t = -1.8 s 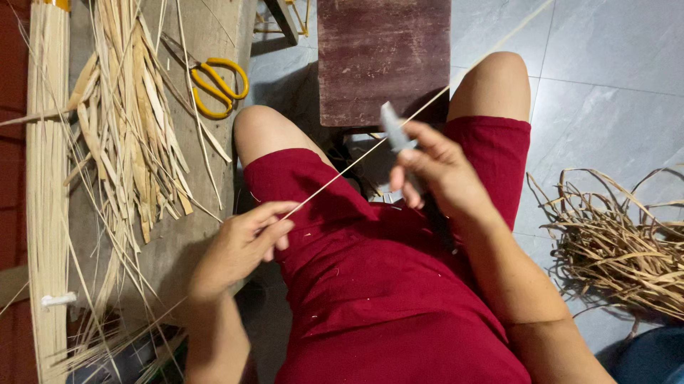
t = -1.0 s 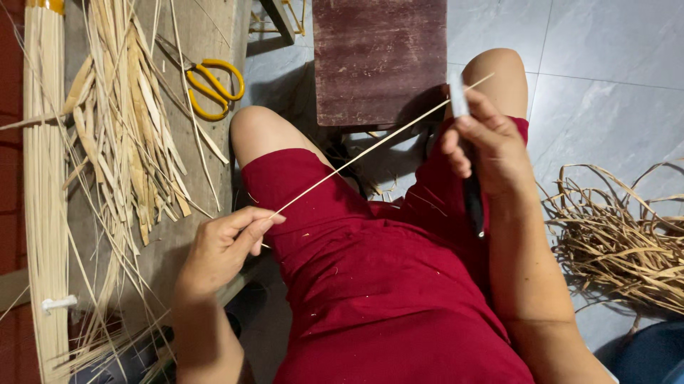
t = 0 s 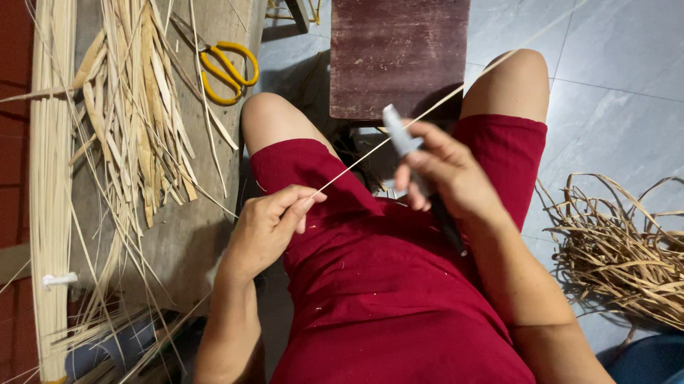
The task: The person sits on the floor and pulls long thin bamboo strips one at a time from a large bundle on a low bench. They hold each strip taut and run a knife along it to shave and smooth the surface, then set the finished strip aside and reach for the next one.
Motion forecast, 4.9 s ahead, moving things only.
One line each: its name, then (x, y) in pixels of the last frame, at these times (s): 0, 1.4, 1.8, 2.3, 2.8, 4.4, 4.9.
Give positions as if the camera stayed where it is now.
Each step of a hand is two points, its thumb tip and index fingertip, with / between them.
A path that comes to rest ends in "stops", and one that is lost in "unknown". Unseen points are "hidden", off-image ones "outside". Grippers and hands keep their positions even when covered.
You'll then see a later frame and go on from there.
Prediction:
black-handled knife: (422, 179) (406, 188) (499, 142) (475, 60) outside (394, 128) (393, 129)
thin bamboo strip: (427, 112) (403, 120) (402, 147) (354, 147) hidden hidden hidden
left hand: (310, 198)/(321, 193) (337, 185)/(346, 184) (313, 201)/(321, 199) (174, 250)/(193, 249) outside unknown
right hand: (417, 153)/(401, 127) (408, 175)/(389, 144) (507, 112)/(499, 98) unknown

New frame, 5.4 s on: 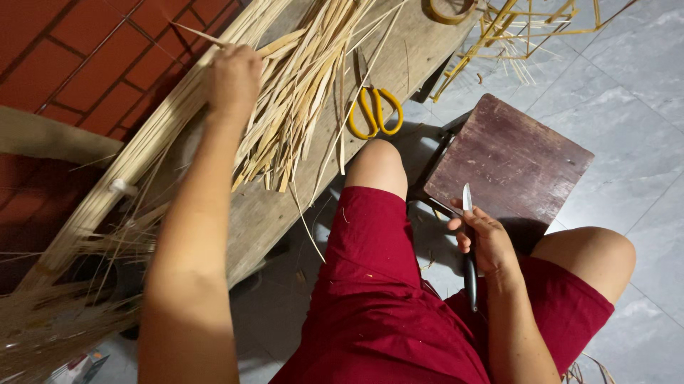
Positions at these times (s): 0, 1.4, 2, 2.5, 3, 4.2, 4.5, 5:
black-handled knife: (469, 245) (479, 257) (433, 278) (438, 279) (529, 307) (520, 308) (527, 303) (636, 341)
thin bamboo strip: hidden (372, 40) (438, 142) (412, 245) (490, 243) (503, 257) (505, 257) (466, 245)
left hand: (260, 52)/(257, 62) (322, 80)/(323, 76) (360, 265)/(368, 255) (301, 317)/(308, 315) (217, 272)/(227, 265) (385, 269)/(399, 262) (401, 268)/(410, 272) (352, 262)/(362, 265)
right hand: (468, 208)/(452, 201) (478, 217)/(463, 207) (427, 257)/(408, 225) (432, 248)/(415, 242) (545, 276)/(533, 254) (533, 278)/(525, 253) (540, 274)/(534, 249) (677, 316)/outside

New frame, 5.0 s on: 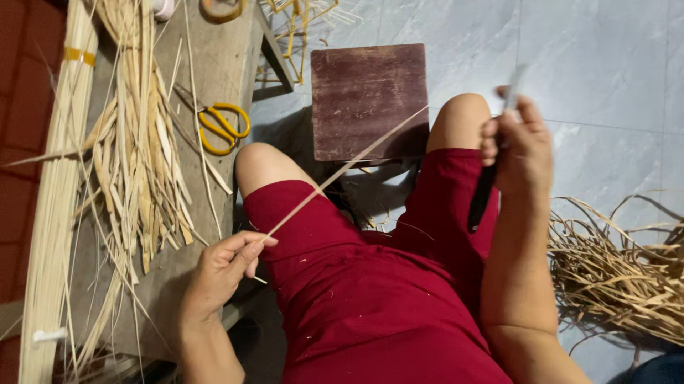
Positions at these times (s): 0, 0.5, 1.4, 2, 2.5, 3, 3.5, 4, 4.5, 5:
black-handled knife: (497, 149) (376, 209) (431, 185) (373, 208) (425, 170) (438, 162) (400, 184) (425, 169) (381, 204) (421, 171)
thin bamboo strip: (344, 169) (364, 161) (386, 114) (381, 129) (394, 134) (378, 155) (393, 135) (399, 142) (388, 141) (399, 139)
left hand: (260, 243)/(274, 241) (317, 221)/(330, 215) (308, 217)/(321, 214) (320, 218)/(330, 215) (314, 217)/(324, 216) (316, 212)/(326, 211) (316, 220)/(326, 217) (321, 215)/(329, 212) (320, 225)/(329, 222) (317, 224)/(327, 222)
right hand: (503, 110)/(500, 88) (366, 194)/(349, 172) (426, 160)/(412, 132) (360, 193)/(345, 183) (417, 143)/(403, 121) (433, 130)/(420, 108) (391, 161)/(378, 147) (418, 143)/(406, 123) (367, 187)/(355, 180) (416, 141)/(404, 127)

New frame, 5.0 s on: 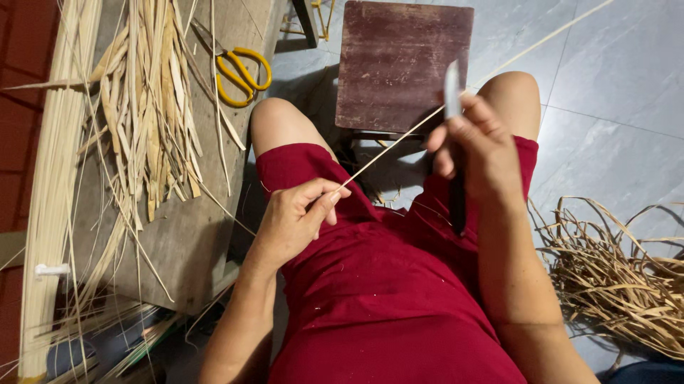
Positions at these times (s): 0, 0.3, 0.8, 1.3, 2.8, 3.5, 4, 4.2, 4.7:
black-handled knife: (455, 149) (413, 175) (418, 169) (378, 206) (511, 136) (386, 198) (419, 171) (393, 193) (422, 183)
thin bamboo strip: (438, 111) (429, 115) (426, 113) (436, 122) (432, 97) (429, 116) (431, 112) (430, 112) (444, 120)
left hand: (336, 192)/(346, 192) (335, 191)/(346, 189) (331, 193)/(341, 192) (336, 189)/(343, 188) (325, 183)/(336, 182) (333, 190)/(343, 185) (332, 188)/(340, 185) (331, 187)/(339, 182) (328, 190)/(335, 179)
right hand: (455, 116)/(445, 98) (402, 153)/(389, 136) (412, 144)/(400, 131) (364, 191)/(344, 169) (521, 105)/(553, 64) (371, 182)/(359, 162) (410, 152)/(401, 125) (381, 180)/(367, 159) (410, 169)/(406, 116)

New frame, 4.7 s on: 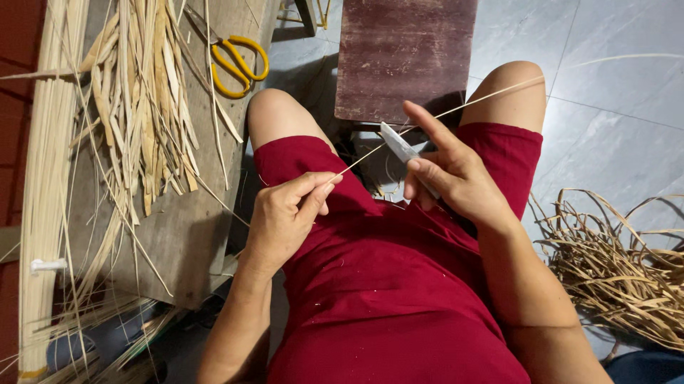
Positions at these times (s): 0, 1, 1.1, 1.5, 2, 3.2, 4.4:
black-handled knife: (425, 176) (497, 141) (506, 137) (429, 165) (454, 142) (435, 156) (563, 108)
thin bamboo strip: (449, 111) (409, 113) (394, 104) (417, 115) (417, 121) (387, 121) (371, 115)
left hand: (329, 183)/(336, 172) (315, 178)/(322, 169) (316, 177)/(326, 169) (334, 184)/(348, 179) (332, 184)/(344, 184) (248, 164)/(261, 164) (14, 250)/(21, 240)
right hand: (413, 161)/(409, 107) (503, 101)/(510, 61) (513, 108)/(526, 62) (418, 142)/(407, 119) (447, 110)/(440, 94) (432, 125)/(423, 109) (578, 67)/(579, 58)

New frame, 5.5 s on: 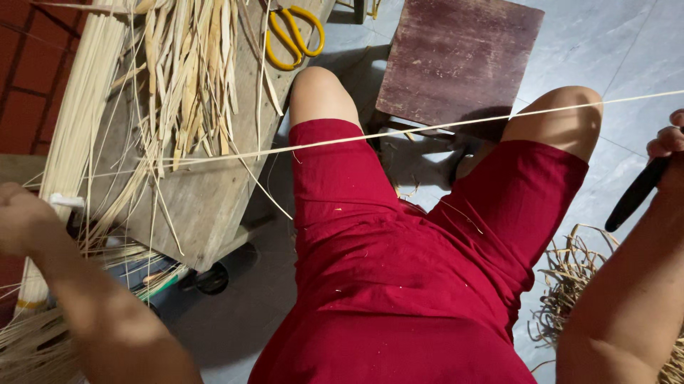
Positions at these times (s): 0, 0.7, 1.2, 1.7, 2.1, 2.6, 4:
black-handled knife: (643, 186) (655, 158) (665, 132) (546, 153) (541, 148) (506, 187) (478, 176)
thin bamboo strip: (427, 128) (480, 112) (513, 101) (543, 107) (511, 119) (497, 110) (484, 124)

